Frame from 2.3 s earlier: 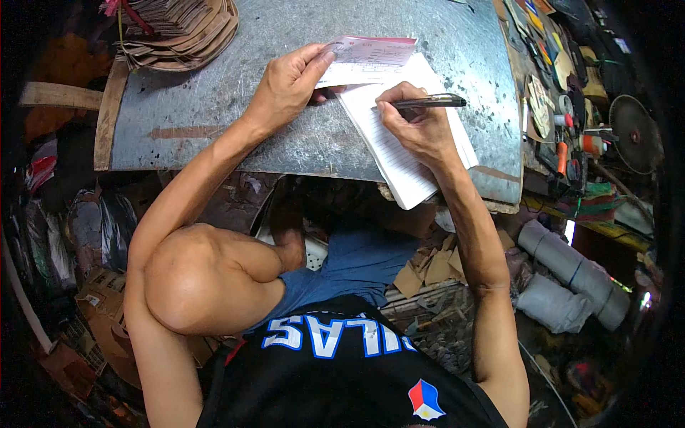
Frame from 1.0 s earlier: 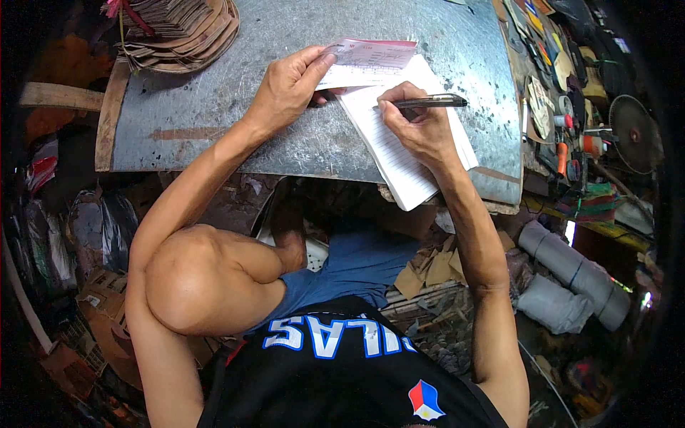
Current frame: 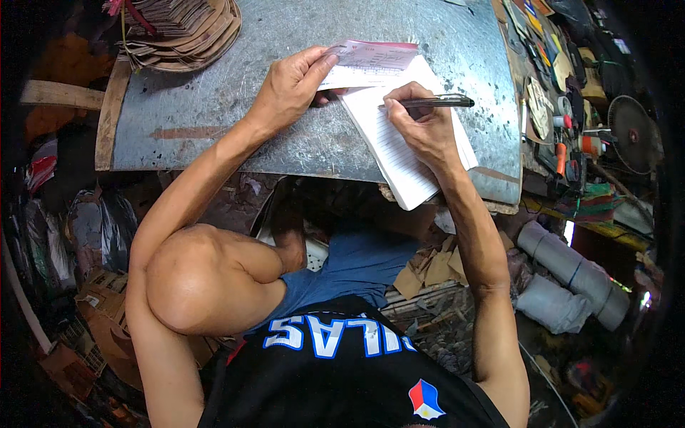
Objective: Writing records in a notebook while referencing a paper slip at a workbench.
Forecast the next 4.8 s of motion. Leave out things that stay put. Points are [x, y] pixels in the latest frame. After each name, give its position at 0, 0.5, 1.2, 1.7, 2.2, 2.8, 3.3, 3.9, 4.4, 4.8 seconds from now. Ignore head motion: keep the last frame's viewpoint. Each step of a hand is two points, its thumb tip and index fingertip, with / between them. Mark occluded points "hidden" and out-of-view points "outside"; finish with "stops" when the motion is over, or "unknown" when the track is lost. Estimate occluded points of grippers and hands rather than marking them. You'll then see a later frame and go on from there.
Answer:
right hand: [388, 106]/[388, 106] [389, 105]/[389, 106] [397, 97]/[396, 98] [401, 99]/[401, 101] [397, 103]/[396, 102] [391, 103]/[392, 103] [394, 102]/[395, 103] stops

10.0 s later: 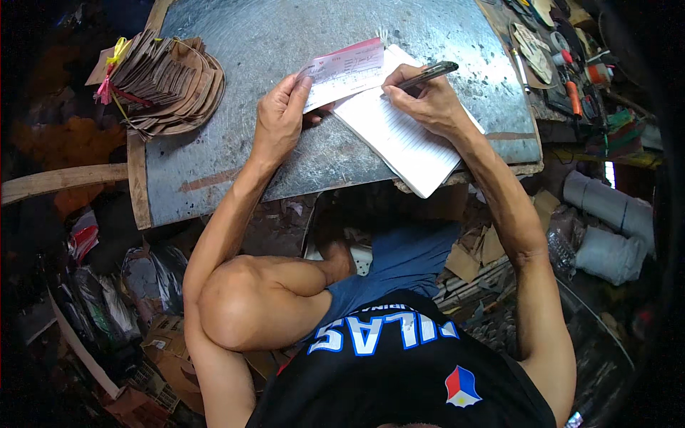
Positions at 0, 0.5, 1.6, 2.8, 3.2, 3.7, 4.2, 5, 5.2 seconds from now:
black pen: [421, 78] [425, 76] [423, 76] [436, 66] [435, 68] [432, 71] [436, 69] [463, 58] [425, 29]
right hand: [389, 93]/[390, 94] [392, 92]/[393, 94] [391, 91]/[394, 93] [402, 79]/[402, 82] [399, 80]/[401, 83] [399, 81]/[399, 83] [402, 77]/[402, 80] [435, 45]/[417, 53] [401, 33]/[393, 30]

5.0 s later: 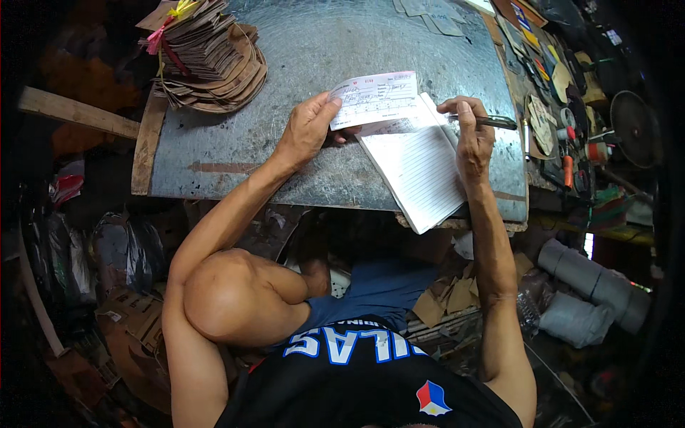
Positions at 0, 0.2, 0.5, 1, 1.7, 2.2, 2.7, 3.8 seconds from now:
pink and white paper slip: [374, 100] [376, 96] [376, 99] [381, 97] [351, 102] [353, 104] [352, 103] [359, 101]
black pen: [484, 121] [458, 87] [441, 91] [434, 92] [397, 91] stops
left hand: [339, 99]/[354, 105] [340, 98]/[354, 103] [342, 99]/[355, 104] [337, 99]/[347, 107] [319, 103]/[323, 106] [318, 103]/[320, 106] [321, 104]/[320, 107] [322, 104]/[318, 113]
right hand: [464, 104]/[446, 107] [438, 86]/[431, 80] [413, 96]/[412, 101] [417, 93]/[411, 100] [387, 91]/[390, 96] [391, 94]/[394, 97] [389, 92]/[391, 95] [390, 94]/[386, 73]

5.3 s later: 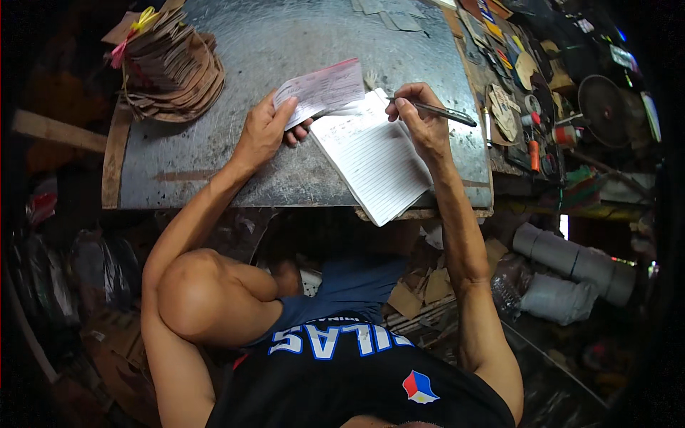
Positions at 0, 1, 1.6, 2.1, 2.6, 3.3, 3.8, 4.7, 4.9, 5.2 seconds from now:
pink and white paper slip: [322, 91] [323, 91] [326, 93] [326, 93] [326, 92] [325, 93] [319, 92] [312, 97] [309, 94] [306, 93]
black pen: [435, 110] [413, 114] [400, 114] [397, 116] [400, 114] [408, 115] [405, 115] [386, 123] [382, 120] [381, 119]
right hand: [401, 99]/[396, 97] [380, 112]/[377, 112] [369, 121]/[368, 124] [366, 123]/[366, 126] [368, 124]/[369, 126] [374, 117]/[373, 119] [372, 120]/[373, 123] [364, 119]/[363, 112] stops

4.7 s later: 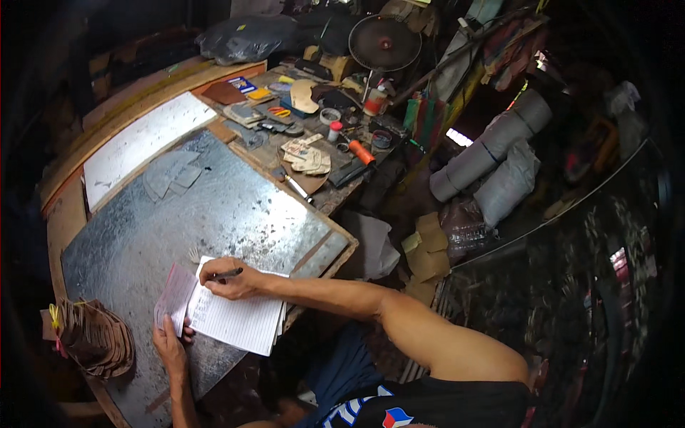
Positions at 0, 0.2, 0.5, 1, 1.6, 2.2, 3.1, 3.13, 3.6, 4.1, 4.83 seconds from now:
black pen: [223, 275] [219, 276] [218, 276] [221, 275] [222, 258] [224, 260] [225, 261] [224, 261] [225, 248] [230, 253] [229, 256]
left hand: [164, 318]/[175, 319] [163, 315]/[173, 315] [161, 316]/[171, 316] [163, 315]/[173, 314] [165, 310]/[172, 303] stops
right hand: [209, 287]/[204, 283] [206, 285]/[204, 281] [206, 285]/[203, 281] [208, 285]/[204, 280] [209, 281]/[211, 280] [212, 284]/[216, 283] [213, 284]/[218, 283] [213, 284]/[218, 282] [208, 270]/[211, 271] [217, 276]/[221, 276] [216, 279]/[220, 278]

